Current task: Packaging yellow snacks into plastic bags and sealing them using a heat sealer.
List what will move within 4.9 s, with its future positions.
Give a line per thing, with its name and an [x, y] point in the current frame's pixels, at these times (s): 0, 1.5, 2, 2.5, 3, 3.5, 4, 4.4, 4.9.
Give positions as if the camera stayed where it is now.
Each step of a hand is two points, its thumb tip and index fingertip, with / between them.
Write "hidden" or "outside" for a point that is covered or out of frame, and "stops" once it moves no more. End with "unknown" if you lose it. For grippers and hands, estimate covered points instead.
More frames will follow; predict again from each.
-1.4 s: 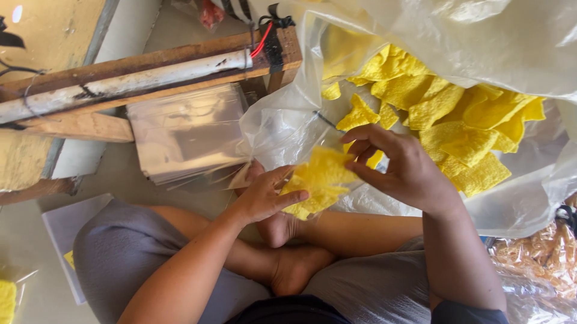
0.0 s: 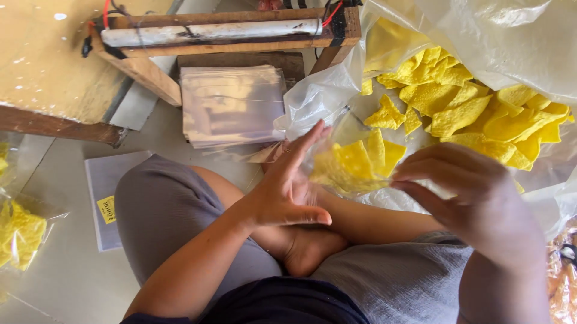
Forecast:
clear plastic bag of yellow snacks: [347, 169] [240, 147] [245, 97] [252, 98] [252, 96] [255, 100] [254, 97] [251, 103] [219, 193]
left hand: [328, 222]/[324, 135] [201, 150]/[200, 142] [186, 63]/[189, 63] [191, 60]/[197, 60] [190, 58]/[195, 62] [193, 60]/[199, 63] [189, 57]/[195, 61] [184, 70]/[190, 67] [197, 186]/[194, 186]
right hand: [396, 188]/[399, 173] [290, 147]/[285, 139] [303, 46]/[306, 53] [309, 46]/[312, 52] [310, 46]/[314, 53] [313, 48]/[315, 52] [311, 45]/[314, 51] [318, 54]/[316, 57] [253, 189]/[240, 173]

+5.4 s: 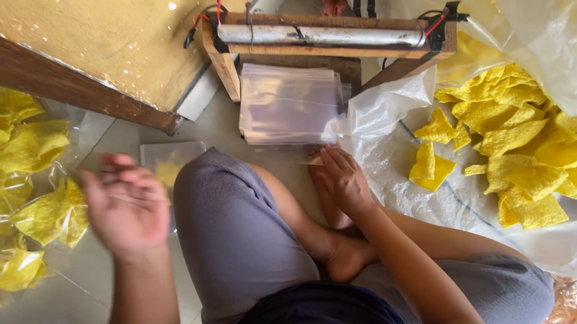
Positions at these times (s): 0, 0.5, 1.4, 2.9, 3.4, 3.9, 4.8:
small clear plastic bag: [302, 155] [325, 166] [374, 236] [395, 192] [403, 186] [430, 186] [438, 202]
curled yellow snack piece: [431, 167] [431, 167] [431, 167] [431, 177] [465, 195] [437, 181] [436, 198]
left hand: [81, 172]/[104, 171] [310, 195]/[313, 167] [370, 243]/[382, 225] [379, 164]/[387, 161] [411, 161]/[408, 156] [405, 176]/[416, 164] [414, 220]/[430, 162]
right hand: [328, 169]/[326, 149] [339, 191]/[342, 186] [379, 246]/[387, 225] [450, 184]/[452, 178] [498, 206]/[505, 188] [458, 192]/[461, 181] [454, 206]/[456, 201]

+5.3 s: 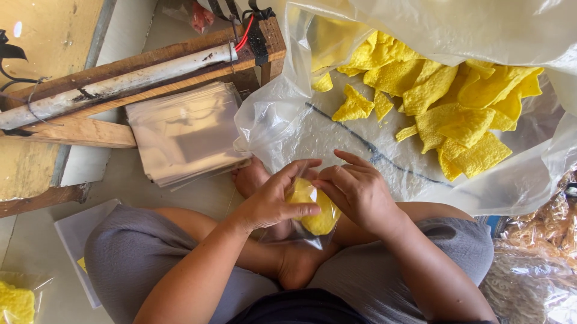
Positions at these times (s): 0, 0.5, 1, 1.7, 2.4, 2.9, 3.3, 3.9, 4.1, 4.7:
small clear plastic bag: [316, 209] [313, 178] [316, 187] [315, 189] [317, 196] [288, 200] [226, 238] [178, 240] [178, 221] [204, 188]
curled yellow snack piece: [314, 207] [313, 180] [318, 184] [311, 193] [316, 205] [288, 215] [236, 250] [188, 253] [179, 229] [206, 195]
triangular yellow snack piece: [352, 105] [353, 102] [333, 129] [315, 173] [318, 186] [288, 191] [231, 232] [182, 234] [179, 211] [200, 178]
left hand: [317, 211]/[321, 162] [310, 190]/[311, 158] [319, 201]/[318, 162] [323, 213]/[321, 166] [323, 208]/[322, 172] [293, 222]/[280, 165] [159, 271]/[163, 235] [132, 258]/[115, 250] [127, 234]/[113, 231] [165, 192]/[161, 192]
right hand: [319, 185]/[323, 178] [367, 111]/[367, 98] [364, 121]/[364, 114] [325, 195]/[332, 154] [333, 178]/[341, 168] [337, 187]/[329, 147] [291, 203]/[290, 194] [238, 208]/[248, 200] [240, 180]/[248, 178] [241, 156]/[244, 156]

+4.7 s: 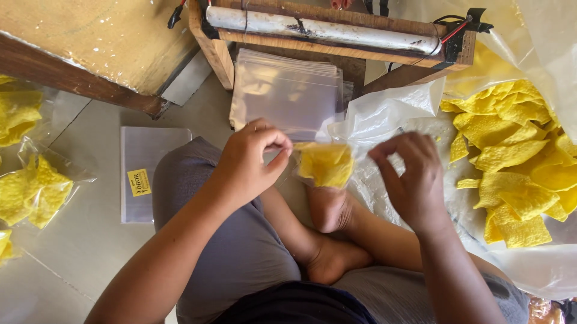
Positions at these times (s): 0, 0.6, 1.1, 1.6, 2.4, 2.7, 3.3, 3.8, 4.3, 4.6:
small clear plastic bag: [326, 164] [342, 105] [342, 103] [340, 105] [340, 105] [341, 109] [257, 119] hidden hidden hidden
small clear plastic bag: hidden hidden hidden hidden hidden hidden hidden [298, 139] [338, 177] [366, 207]
curled yellow snack piece: [325, 171] [337, 122] [337, 119] [336, 122] [335, 124] [334, 123] [257, 127] hidden hidden hidden
triangular yellow snack piece: [325, 153] [336, 86] [337, 84] [335, 86] [336, 86] [338, 91] [257, 112] hidden hidden hidden
left hand: [288, 150]/[287, 148] [293, 59]/[295, 61] [295, 54]/[297, 55] [293, 54]/[297, 56] [291, 56]/[294, 58] [293, 70]/[299, 66] [197, 125]/[194, 118] [127, 135]/[147, 130] [300, 170]/[305, 157] [357, 197]/[357, 188]
right hand: [376, 151]/[381, 153] [416, 69]/[416, 74] [416, 69]/[416, 74] [416, 72]/[414, 77] [415, 68]/[413, 77] [425, 80]/[420, 83] [358, 147]/[363, 145] [313, 151]/[310, 143] [374, 199]/[388, 177] [417, 213]/[435, 201]

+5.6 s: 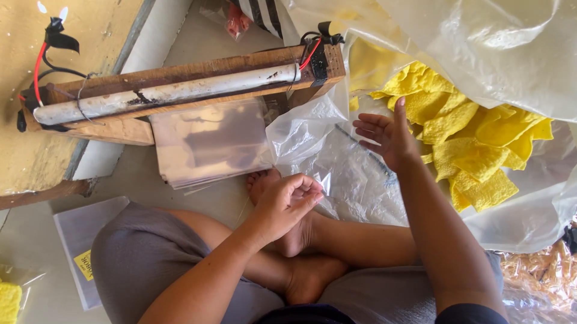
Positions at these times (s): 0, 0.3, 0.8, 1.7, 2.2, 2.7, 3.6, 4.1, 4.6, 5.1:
small clear plastic bag: [314, 180] [338, 192] [325, 224] [318, 188] [337, 215] [336, 211] [339, 214] [351, 206] [354, 198] [347, 199]
long yellow snack piece: [449, 122] [449, 122] [449, 122] [454, 118] [402, 182] [329, 208] [336, 200] [350, 205] [349, 214] [339, 209]
broad yellow snack piece: [421, 105] [421, 105] [421, 105] [421, 105] [421, 105] [421, 105] [421, 105] [421, 105] [416, 108] [431, 129]
left hand: [321, 197]/[320, 191] [344, 218]/[342, 189] [324, 208]/[323, 206] [308, 192]/[307, 162] [325, 195]/[328, 184] [299, 174]/[310, 169] [324, 205]/[337, 186] [344, 225]/[340, 180] [338, 229]/[353, 190] [333, 216]/[344, 191]
right hand: [391, 108]/[367, 119] [348, 197]/[347, 179] [321, 229]/[338, 221] [439, 139]/[435, 137] [452, 200]/[458, 189] [367, 230]/[368, 226] [342, 249]/[343, 219] [383, 196]/[383, 192] [384, 117]/[388, 109] [440, 145]/[452, 135]

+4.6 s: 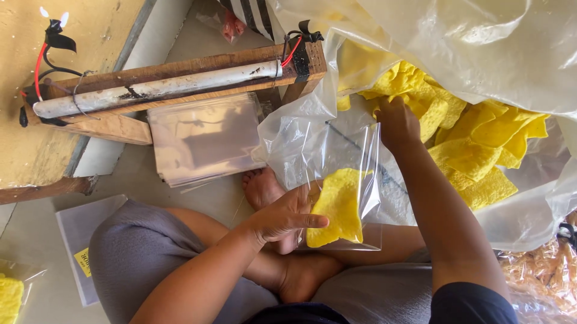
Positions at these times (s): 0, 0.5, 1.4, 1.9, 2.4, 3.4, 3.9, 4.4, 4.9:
small clear plastic bag: [343, 191] [337, 193] [313, 199] [320, 196] [320, 199] [265, 233] [198, 251] [172, 231] [185, 158]
long yellow snack piece: [337, 207] [326, 208] [309, 205] [310, 202] [310, 207] [246, 258] [163, 295] [127, 277] [160, 201]
broad yellow snack piece: [408, 103] [419, 128] [370, 182] [337, 200] [321, 203] [216, 289] outside [77, 303] [138, 183]
left hand: [326, 221]/[342, 184] [322, 209]/[334, 186] [314, 208]/[319, 178] [315, 214]/[319, 179] [319, 217]/[318, 172] [188, 307]/[200, 230] [151, 269]/[133, 263] [129, 261]/[112, 246] [131, 156]/[131, 156]
right hand: [377, 114]/[380, 105] [429, 138]/[441, 129] [416, 165]/[412, 158] [371, 180]/[365, 175] [340, 214]/[337, 191] [326, 207]/[321, 203] [269, 215]/[282, 212] [243, 206]/[230, 195] [243, 103]/[247, 109]

